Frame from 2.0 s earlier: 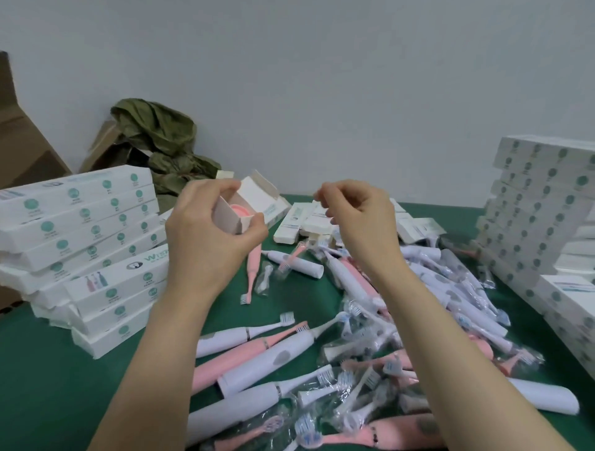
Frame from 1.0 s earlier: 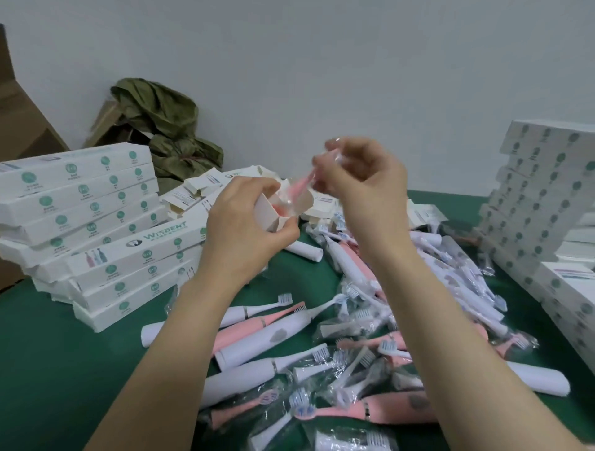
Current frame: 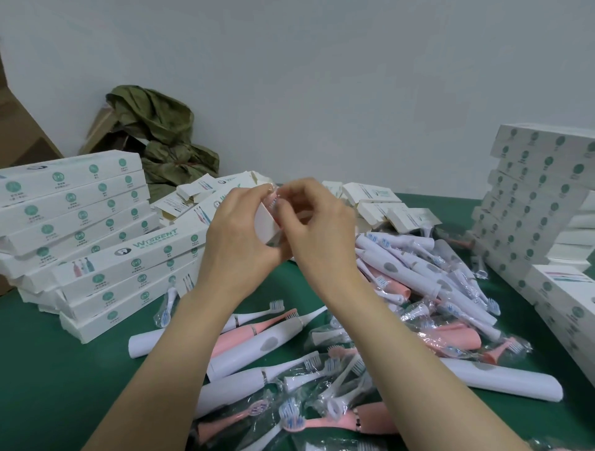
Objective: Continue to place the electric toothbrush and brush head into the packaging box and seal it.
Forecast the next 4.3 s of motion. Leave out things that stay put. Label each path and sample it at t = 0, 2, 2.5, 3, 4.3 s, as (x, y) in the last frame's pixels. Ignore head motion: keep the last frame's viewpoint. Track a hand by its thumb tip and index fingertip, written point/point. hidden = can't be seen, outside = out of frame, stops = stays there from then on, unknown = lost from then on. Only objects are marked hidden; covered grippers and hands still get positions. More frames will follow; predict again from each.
white toothbrush packaging box: (263, 226) (208, 201) (190, 200) (218, 233) (239, 222)
wrapped pink brush head: hidden hidden (222, 246) (302, 177) (261, 197)
left hand: (289, 223)/(273, 191) (243, 191)/(211, 135) (223, 195)/(187, 147) (273, 219)/(248, 175) (275, 226)/(248, 169)

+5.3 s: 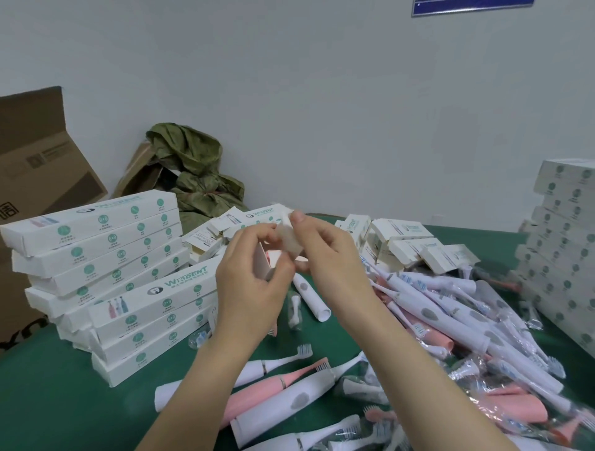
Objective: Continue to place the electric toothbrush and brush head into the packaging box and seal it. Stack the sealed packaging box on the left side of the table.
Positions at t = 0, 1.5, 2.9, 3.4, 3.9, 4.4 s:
white toothbrush packaging box: (265, 260) (171, 260) (160, 281) stops
white toothbrush packaging box: (353, 229) (353, 229) (346, 230) (311, 234) (306, 232) (329, 216)
left hand: (287, 251)/(286, 240) (211, 275)/(191, 249) (340, 239)/(325, 232) (304, 243)/(293, 204) (307, 220)/(300, 178) (360, 222)/(345, 202)
right hand: (293, 217)/(275, 237) (339, 283)/(338, 298) (363, 304)/(357, 295) (305, 269)/(323, 211) (282, 257)/(293, 219) (363, 180)/(333, 172)

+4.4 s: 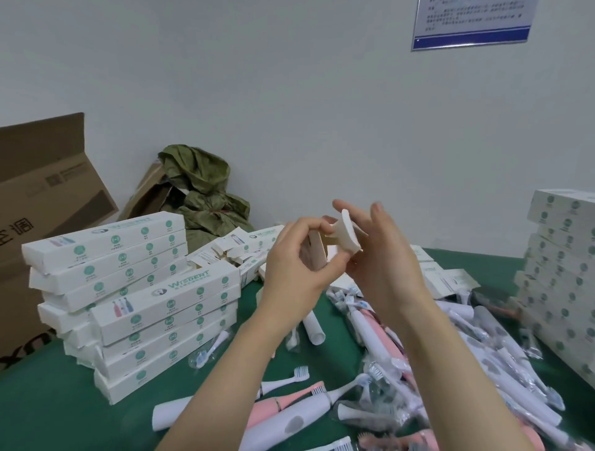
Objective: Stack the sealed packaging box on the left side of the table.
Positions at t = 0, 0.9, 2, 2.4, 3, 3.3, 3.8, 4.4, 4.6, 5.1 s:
white toothbrush packaging box: (321, 246) (288, 282) (304, 258) (318, 282) (302, 279) (304, 289) (305, 290) (250, 304) (247, 303) (247, 311)
white electric toothbrush: (312, 325) (312, 325) (312, 325) (312, 325) (312, 325) (312, 325) (312, 325) (306, 312) (332, 279) (363, 233)
left hand: (352, 250)/(339, 231) (330, 280)/(302, 246) (250, 241)/(233, 228) (349, 315)/(340, 253) (308, 259)/(319, 259) (332, 291)/(324, 264) (325, 289)/(322, 248) (263, 257)/(249, 238) (267, 259)/(248, 236) (299, 283)/(281, 258)
right hand: (355, 210)/(329, 202) (313, 244)/(297, 223) (358, 250)/(352, 260) (348, 229)/(349, 241) (319, 246)/(318, 251) (330, 258)/(327, 261) (324, 251)/(323, 262) (315, 315)/(328, 329) (347, 266)/(347, 276) (420, 218)/(410, 208)

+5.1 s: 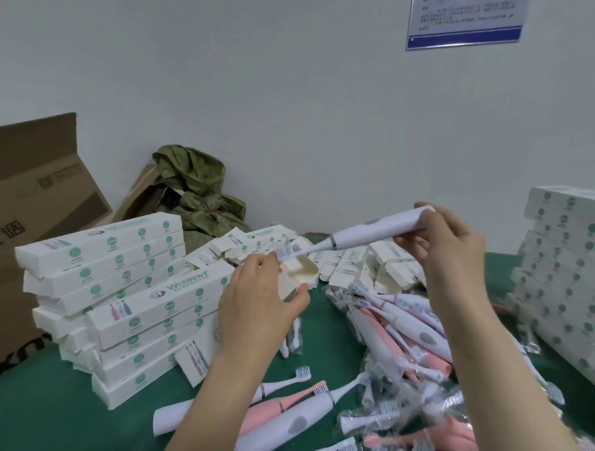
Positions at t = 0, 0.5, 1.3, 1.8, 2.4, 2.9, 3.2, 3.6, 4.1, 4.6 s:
white toothbrush packaging box: (251, 312) (259, 301) (251, 294) (272, 282) (290, 284) stops
white electric toothbrush: (367, 232) (383, 224) hidden hidden hidden hidden hidden hidden hidden hidden
wrapped white brush head: (296, 335) (296, 335) (296, 335) (316, 291) (316, 264) (297, 257) (312, 258) (311, 253) (305, 263) hidden
left hand: (302, 283)/(283, 258) (300, 283)/(282, 249) (285, 258)/(258, 229) (301, 275)/(281, 243) (321, 288)/(296, 247) (315, 285)/(290, 248) (321, 292)/(299, 252) (321, 293)/(301, 244) (325, 297)/(311, 246) (322, 292)/(305, 241)
right hand: (423, 216)/(414, 206) (446, 193)/(439, 178) (332, 272)/(329, 285) (317, 301)/(326, 315) (344, 249)/(354, 265) (308, 250)/(313, 248) (321, 250)/(315, 251) (326, 232)/(318, 228) (304, 250)/(295, 247) (301, 264)/(294, 266)

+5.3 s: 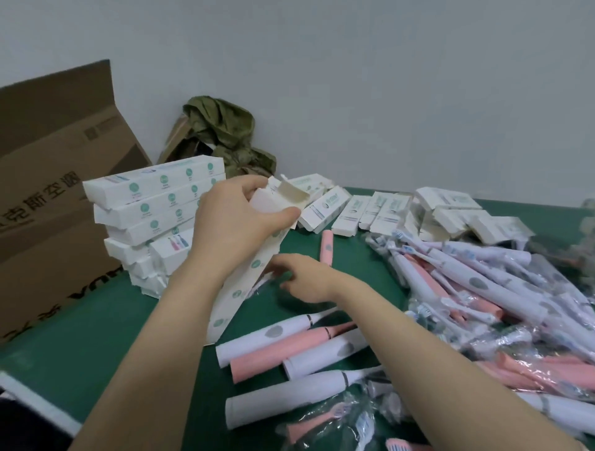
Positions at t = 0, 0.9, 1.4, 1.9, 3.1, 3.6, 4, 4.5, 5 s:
white toothbrush packaging box: (249, 260) (299, 252) (291, 257) (299, 251) (318, 217) (300, 218) (321, 223) (320, 224) (331, 230)
wrapped white brush head: (260, 283) (415, 163) (363, 209) (366, 186) hidden hidden hidden hidden hidden
left hand: (298, 208)/(277, 179) (356, 230)/(331, 191) (355, 234)/(331, 189) (357, 239)/(330, 188) (372, 242)/(313, 153) (325, 203)/(318, 189) (342, 245)/(318, 214) (340, 241)/(324, 217) (348, 256)/(335, 206)
right hand: (290, 282)/(262, 270) (395, 156)/(388, 165) (349, 220)/(352, 227) (358, 196)/(350, 206) (350, 180)/(342, 201) (312, 178)/(304, 193) (346, 184)/(329, 168) (348, 187)/(332, 169) (360, 187)/(347, 181)

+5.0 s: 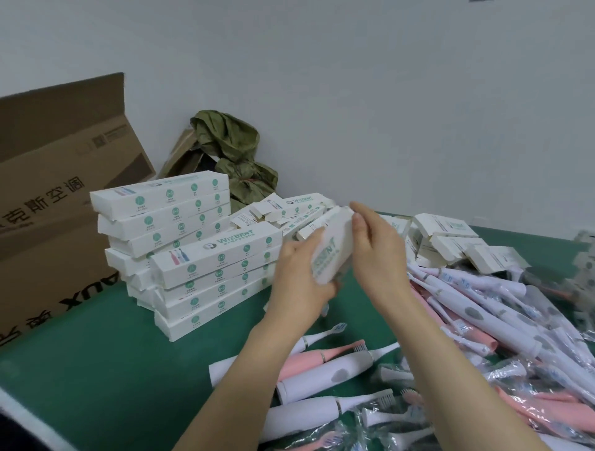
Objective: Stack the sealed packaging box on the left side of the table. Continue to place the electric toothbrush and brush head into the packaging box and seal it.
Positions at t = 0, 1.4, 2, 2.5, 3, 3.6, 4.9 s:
white toothbrush packaging box: (327, 251) (213, 232) stops
white toothbrush packaging box: (445, 226) (445, 226) (441, 220) (421, 191) (385, 212) (436, 197) (377, 232)
left hand: (342, 278)/(332, 226) (276, 225)/(273, 193) (423, 214)/(400, 218) (362, 188)/(361, 184) (363, 202)/(362, 181) (421, 220)/(422, 169) (383, 248)/(362, 208)
right hand: (358, 211)/(345, 203) (354, 294)/(361, 305) (403, 290)/(395, 288) (415, 265)/(409, 263) (361, 245)/(381, 201) (360, 250)/(361, 231) (368, 209)/(351, 183)

